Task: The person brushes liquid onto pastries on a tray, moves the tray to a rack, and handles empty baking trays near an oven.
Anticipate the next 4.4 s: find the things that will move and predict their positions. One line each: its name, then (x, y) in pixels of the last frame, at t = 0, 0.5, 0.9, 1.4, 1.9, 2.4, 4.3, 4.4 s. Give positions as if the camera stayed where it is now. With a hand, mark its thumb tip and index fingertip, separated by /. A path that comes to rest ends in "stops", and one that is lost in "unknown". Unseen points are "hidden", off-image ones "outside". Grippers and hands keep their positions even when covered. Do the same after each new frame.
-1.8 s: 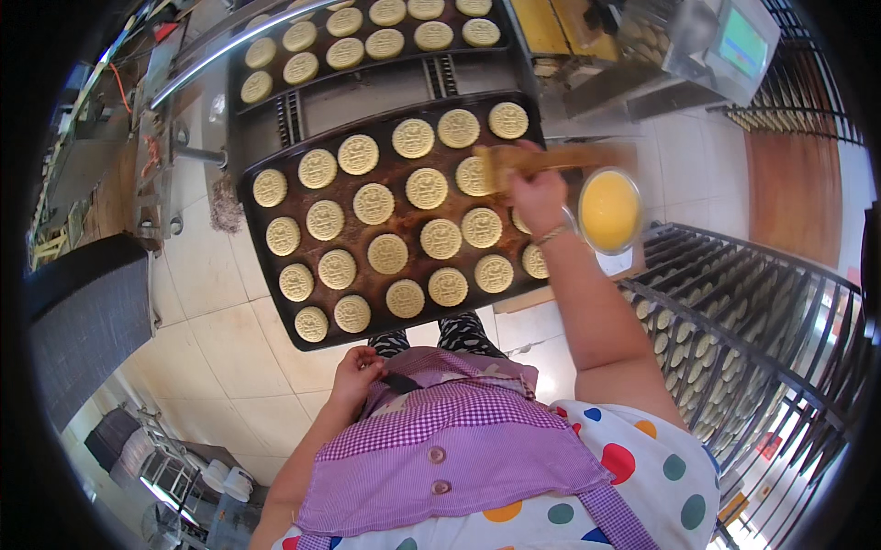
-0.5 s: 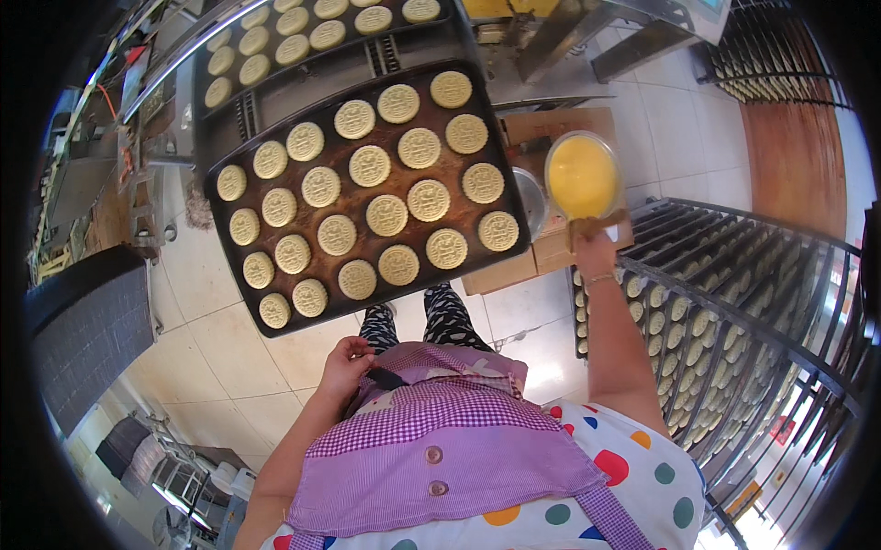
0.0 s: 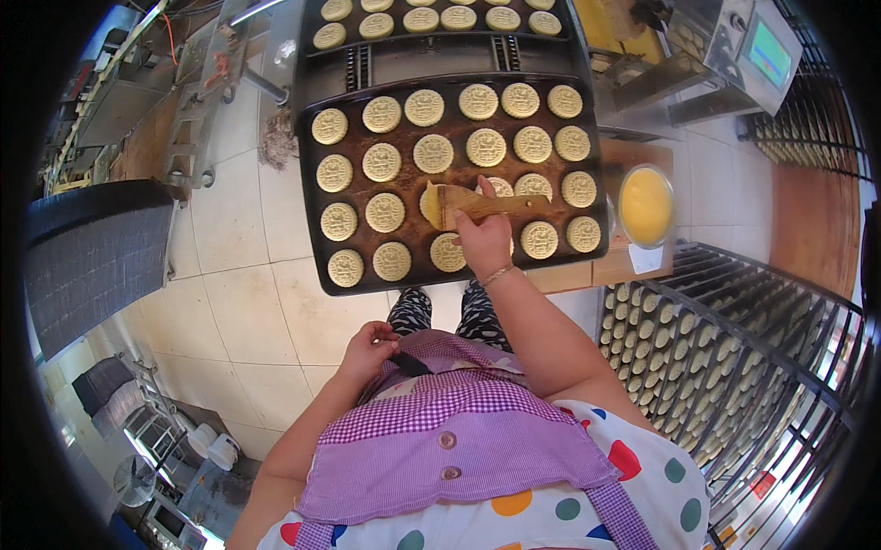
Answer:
wooden pastry brush: (475, 205) (459, 199) (579, 194) (483, 255) (542, 250) (406, 256) (450, 237) (472, 254)
left hand: (395, 345)/(392, 330) (359, 347)/(355, 332) (347, 352)/(343, 338) (349, 344)/(345, 329) (351, 343)/(346, 326) (345, 353)/(338, 337) (328, 280)/(327, 270) (326, 283)/(324, 273)
right hand: (472, 214)/(493, 183) (445, 207)/(460, 182) (554, 191)/(563, 192) (466, 261)/(481, 239) (531, 253)/(543, 234) (401, 271)/(401, 244) (456, 233)/(449, 218) (476, 247)/(467, 232)

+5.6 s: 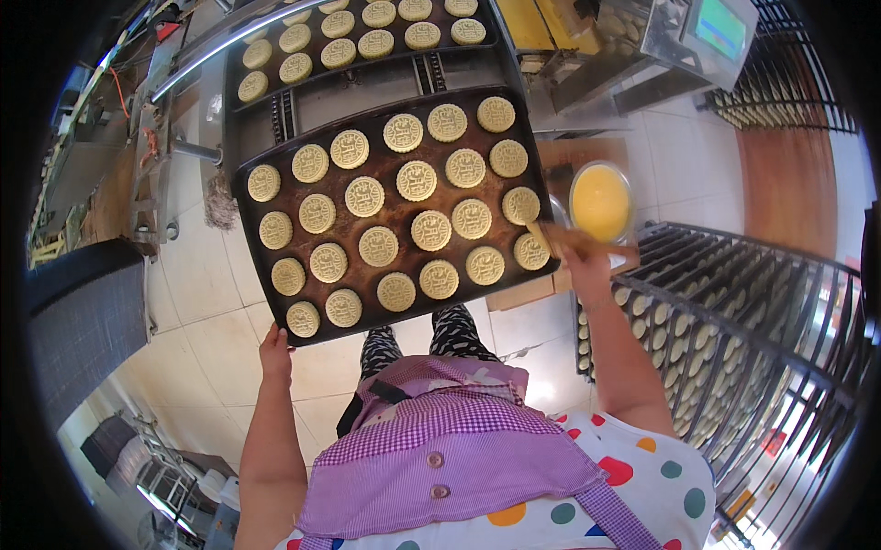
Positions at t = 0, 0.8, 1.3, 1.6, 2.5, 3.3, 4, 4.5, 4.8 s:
wooden pastry brush: (578, 245) (577, 251) (602, 253) hidden hidden hidden hidden (380, 145) (380, 145)
dark baking tray of mooncakes: (394, 216) (394, 216) (394, 216) (397, 207) (469, 382) (449, 475) (686, 384) hidden hidden
left hand: (283, 330)/(281, 320) (285, 321)/(284, 309) (278, 327)/(276, 316) (270, 310)/(275, 306) (190, 306)/(234, 289) (301, 165)/(367, 162) (555, 173)/(569, 141) (264, 174)/(269, 164) (248, 188)/(252, 182)
right hand: (561, 245)/(564, 227) (555, 256)/(564, 250) (589, 250)/(598, 239) (574, 251)/(553, 249) (570, 474)/(555, 456) (432, 547)/(450, 541) (602, 508)/(611, 500) (438, 282)/(454, 284) (389, 182)/(410, 175)

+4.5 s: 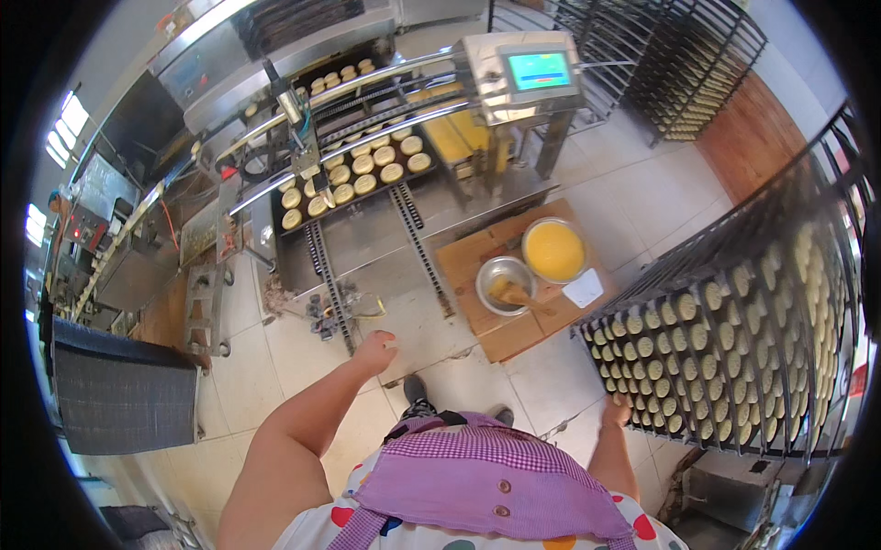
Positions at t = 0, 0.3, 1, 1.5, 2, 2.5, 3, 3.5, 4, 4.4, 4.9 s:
wooden pastry brush: (515, 294) (515, 294) (505, 288) (520, 275) (581, 262) (561, 280) (541, 256) (534, 254) (539, 264) (512, 253) (373, 235)
dark baking tray of mooncakes: (347, 154) (347, 154) (347, 154) (347, 154) (347, 154) (347, 154) (368, 258) (384, 298) stops
round patterned mooncake: hidden hidden hidden hidden (355, 146) (355, 146) (385, 236) (401, 269) (400, 268) (390, 264) hidden
left hand: (396, 353)/(393, 342) (369, 374)/(367, 366) (396, 364)/(393, 353) (398, 358)/(394, 347) (398, 356)/(394, 344) (350, 294)/(342, 294) (358, 342)/(349, 344) (396, 355)/(393, 360) (409, 279)/(403, 258) (405, 271)/(387, 252) (335, 380)/(317, 360)
right hand: (608, 397)/(618, 393) (538, 327)/(551, 315) (520, 296)/(523, 289) (515, 278)/(516, 269) (571, 262)/(577, 266) (555, 287)/(561, 274) (542, 263)/(550, 251) (532, 258)/(541, 246) (538, 269)/(548, 256) (510, 260)/(519, 246) (369, 241)/(375, 225)

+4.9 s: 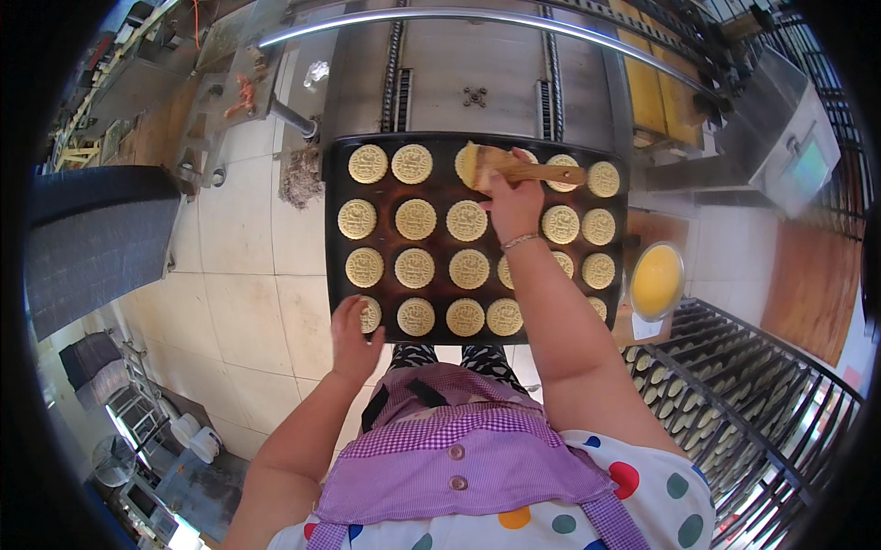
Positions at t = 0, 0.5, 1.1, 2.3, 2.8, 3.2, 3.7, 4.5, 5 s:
wooden pastry brush: (515, 169) (469, 163) (506, 197) (592, 221) (676, 302) (669, 309) (658, 338) (475, 276) (588, 272)
left hand: (380, 329)/(366, 301) (338, 310)/(337, 294) (341, 313)/(340, 297) (320, 309)/(319, 293) (308, 304)/(309, 290) (308, 305)/(307, 290) (323, 305)/(320, 287) (315, 351)/(306, 328) (314, 365)/(309, 343)
right hand: (504, 173)/(521, 152) (456, 168)/(469, 147) (490, 202)/(502, 197) (589, 229)/(601, 210) (666, 298)/(670, 303) (661, 304)/(668, 299) (643, 335)/(662, 320) (459, 279)/(471, 258) (564, 275)/(570, 275)

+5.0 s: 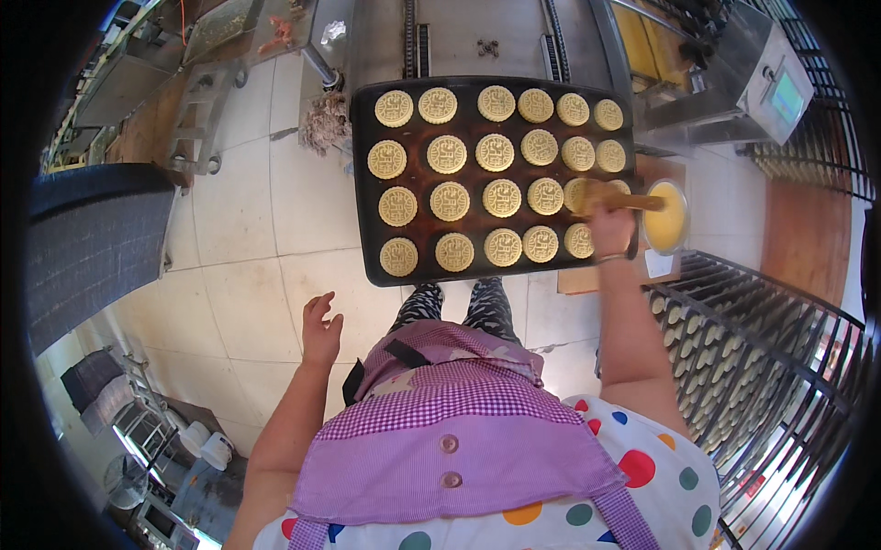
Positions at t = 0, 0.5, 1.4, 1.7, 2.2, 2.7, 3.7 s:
wooden pastry brush: (610, 199) (609, 252) (427, 256) (367, 245) (379, 178) (472, 150) (637, 101)
left hand: (340, 317)/(334, 293) (362, 316)/(358, 291) (342, 335)/(332, 316) (341, 359)/(329, 342) (355, 354)/(343, 339) (378, 327)/(368, 308) (447, 303)/(443, 280)
right hand: (589, 202)/(593, 205) (593, 250)/(596, 246) (423, 270)/(419, 251) (379, 255)/(354, 209) (389, 181)/(385, 169) (469, 159)/(463, 149) (633, 112)/(636, 111)

